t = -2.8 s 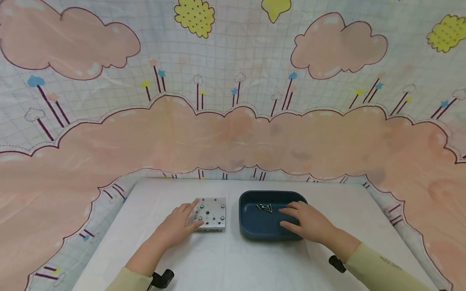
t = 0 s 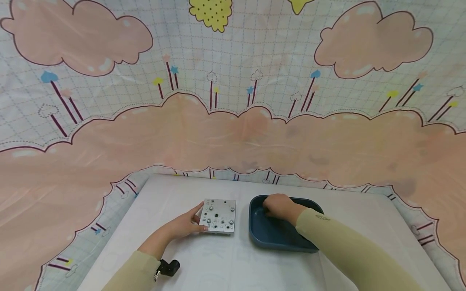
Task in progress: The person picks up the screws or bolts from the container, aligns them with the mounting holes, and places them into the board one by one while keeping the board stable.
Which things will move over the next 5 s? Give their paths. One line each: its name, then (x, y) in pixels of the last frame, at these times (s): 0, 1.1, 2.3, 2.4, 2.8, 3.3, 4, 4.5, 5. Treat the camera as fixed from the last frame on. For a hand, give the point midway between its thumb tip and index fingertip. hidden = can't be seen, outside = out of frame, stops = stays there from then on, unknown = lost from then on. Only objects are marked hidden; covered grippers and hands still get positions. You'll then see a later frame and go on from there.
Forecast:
small silver screw: hidden (270, 206) (234, 197) (229, 196) (218, 197) (213, 200) stops
right hand: (262, 214) (264, 209) (229, 197) (225, 196) (213, 195) (209, 198) (208, 200) (207, 202) (212, 194)

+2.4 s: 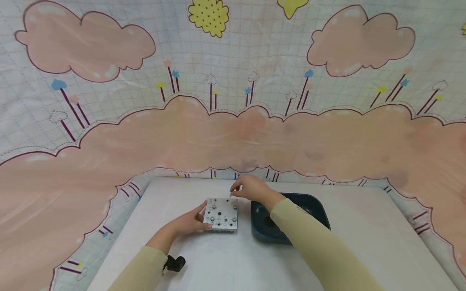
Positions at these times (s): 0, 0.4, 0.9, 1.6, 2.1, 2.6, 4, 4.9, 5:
small silver screw: (231, 194) (220, 195) (215, 198) stops
right hand: (226, 194) (215, 194) (211, 196) (211, 198) (210, 201) (214, 193) (272, 207) stops

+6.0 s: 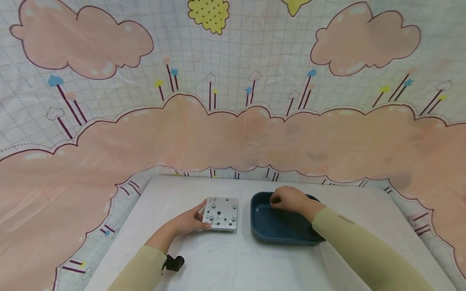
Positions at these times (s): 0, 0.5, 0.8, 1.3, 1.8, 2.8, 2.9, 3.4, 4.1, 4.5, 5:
silver bolt: (272, 204) (263, 202) (254, 201) (229, 202) (218, 208) (219, 212) stops
right hand: (266, 205) (258, 203) (248, 203) (225, 206) (214, 209) (214, 213) (214, 213) (215, 211) (235, 201) (265, 205) (269, 208)

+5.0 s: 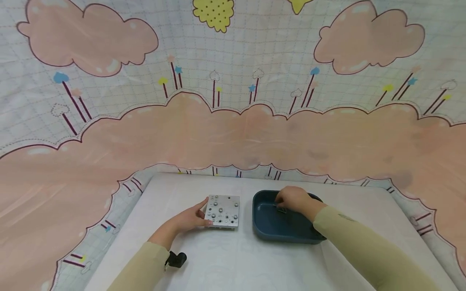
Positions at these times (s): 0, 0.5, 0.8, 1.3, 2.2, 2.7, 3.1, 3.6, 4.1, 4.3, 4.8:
small silver screw: hidden hidden hidden hidden (265, 201) (254, 198) (239, 197) (219, 196) (213, 196) stops
right hand: (271, 206) (271, 208) (270, 207) (267, 209) (260, 203) (249, 199) (234, 197) (215, 196) (208, 197) stops

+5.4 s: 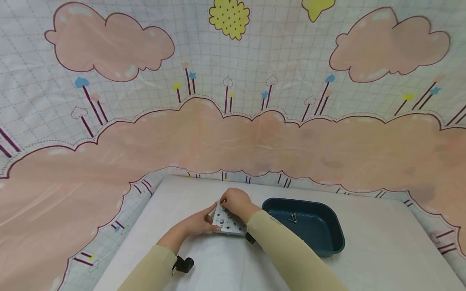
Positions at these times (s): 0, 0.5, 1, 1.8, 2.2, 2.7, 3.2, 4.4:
right hand: (217, 204) (220, 196) (241, 195) (285, 211) (290, 214) stops

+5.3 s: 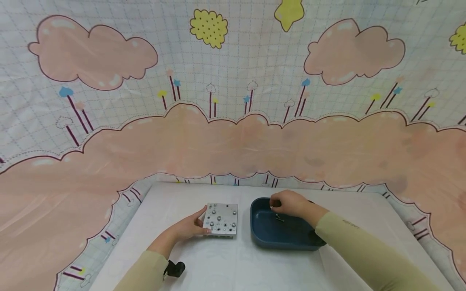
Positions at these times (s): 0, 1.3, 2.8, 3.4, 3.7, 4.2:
small silver screw: (272, 206) (210, 213) (210, 214) stops
right hand: (267, 209) (205, 212) (206, 215) (235, 208) (260, 210) (271, 215)

